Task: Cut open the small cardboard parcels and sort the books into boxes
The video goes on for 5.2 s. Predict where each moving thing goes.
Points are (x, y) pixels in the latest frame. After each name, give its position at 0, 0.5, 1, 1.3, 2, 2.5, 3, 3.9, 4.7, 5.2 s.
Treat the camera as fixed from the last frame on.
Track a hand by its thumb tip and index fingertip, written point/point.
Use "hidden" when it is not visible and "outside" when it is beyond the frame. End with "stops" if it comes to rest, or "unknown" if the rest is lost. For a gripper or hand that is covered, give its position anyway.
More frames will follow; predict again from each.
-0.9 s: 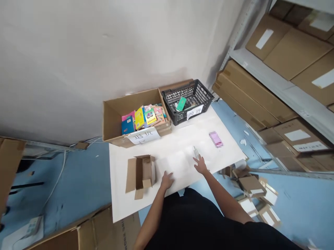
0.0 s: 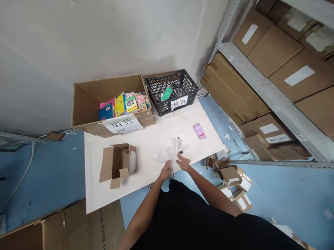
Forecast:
small open cardboard box: (120, 162) (119, 165) (126, 164) (126, 165) (200, 156) (283, 204) hidden hidden hidden hidden
translucent plastic wrap: (170, 150) (154, 151) (132, 157) (134, 156) (197, 147) (272, 193) hidden hidden hidden hidden
left hand: (170, 169)/(171, 160) (132, 175)/(136, 168) (124, 185)/(129, 174) (123, 183)/(129, 181) (187, 169)/(192, 168) (255, 196)/(262, 198) (229, 171)/(236, 167) (78, 232)/(70, 221) outside outside
right hand: (176, 159)/(175, 154) (152, 153)/(151, 150) (128, 171)/(127, 171) (128, 172)/(129, 167) (195, 177)/(196, 171) (259, 210)/(264, 206) (242, 178)/(244, 170) (103, 203)/(90, 199) outside outside

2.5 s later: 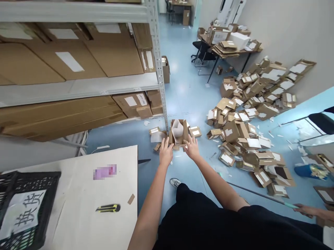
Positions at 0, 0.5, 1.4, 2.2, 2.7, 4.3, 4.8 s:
left hand: (171, 150)/(174, 145) (146, 169)/(144, 160) outside outside outside outside outside
right hand: (184, 147)/(183, 142) (158, 154)/(152, 149) outside outside outside unknown

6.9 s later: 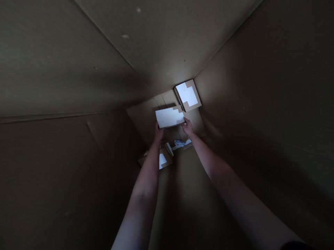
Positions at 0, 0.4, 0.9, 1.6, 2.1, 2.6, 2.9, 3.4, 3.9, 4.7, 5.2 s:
squarish taped parcel with white label: (188, 95) (188, 95) (188, 95) (188, 95) (188, 117) (188, 134) (187, 138) (162, 187) hidden outside outside
long parcel with white label: (170, 117) (157, 152) (149, 175) (149, 175) (149, 175) (149, 175) (149, 175) (149, 175) (149, 175) hidden hidden
left hand: (165, 127)/(160, 120) (143, 162)/(139, 162) (157, 151)/(149, 141) (171, 131)/(167, 124) unknown
right hand: (181, 122)/(182, 117) (174, 155)/(174, 151) (184, 137)/(184, 126) unknown

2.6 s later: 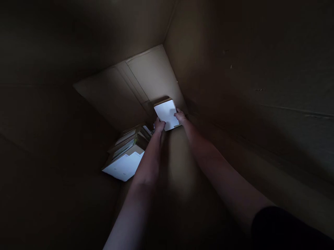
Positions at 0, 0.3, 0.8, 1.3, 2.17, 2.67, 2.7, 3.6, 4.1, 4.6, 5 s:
yellow and black utility knife: hidden hidden hidden hidden (277, 231) (277, 231) (277, 231) (277, 231) (276, 229) (292, 238) outside
squarish taped parcel with white label: (168, 114) (166, 117) (128, 184) hidden outside (313, 238) (312, 239) (300, 243) (280, 231) (284, 237) (296, 248)
left hand: (164, 121)/(160, 115) (161, 126)/(154, 116) (120, 193)/(103, 170) unknown
right hand: (174, 113)/(172, 108) (175, 119)/(174, 113) (162, 167)/(151, 148) unknown

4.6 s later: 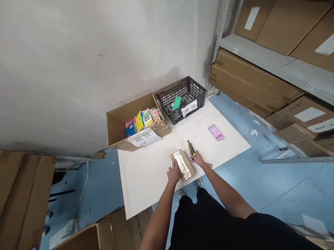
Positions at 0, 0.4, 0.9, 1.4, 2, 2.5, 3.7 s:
yellow and black utility knife: (191, 149) (182, 156) (182, 159) (181, 165) (185, 167) (197, 184) (191, 145)
squarish taped parcel with white label: (183, 165) (182, 163) (182, 164) (181, 163) (182, 164) (183, 164) (175, 158)
left hand: (183, 174)/(177, 158) (184, 173)/(178, 158) (185, 174)/(179, 157) (184, 175)/(179, 157) (184, 174)/(178, 157) (184, 173)/(179, 157) (179, 166)/(172, 162)
right hand: (191, 156)/(192, 153) (187, 165)/(184, 155) (184, 170)/(183, 159) (184, 172)/(181, 160) (187, 175)/(186, 166) (201, 190)/(198, 181) (189, 146)/(191, 149)

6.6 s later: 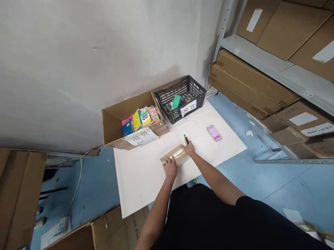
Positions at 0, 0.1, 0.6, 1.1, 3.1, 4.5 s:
yellow and black utility knife: (186, 140) (186, 139) (192, 152) (193, 154) (180, 162) (186, 158)
squarish taped parcel with white label: (175, 157) (175, 157) (175, 157) (175, 157) (170, 159) (182, 154)
left hand: (177, 164)/(172, 156) (177, 164)/(173, 157) (177, 164)/(174, 157) (177, 165)/(174, 156) (164, 163)/(159, 155) (184, 162)/(177, 151)
right hand: (182, 145)/(186, 144) (184, 142)/(186, 143) (186, 150)/(191, 153) (188, 154)/(194, 156) (176, 158)/(175, 159) (190, 167)/(190, 163)

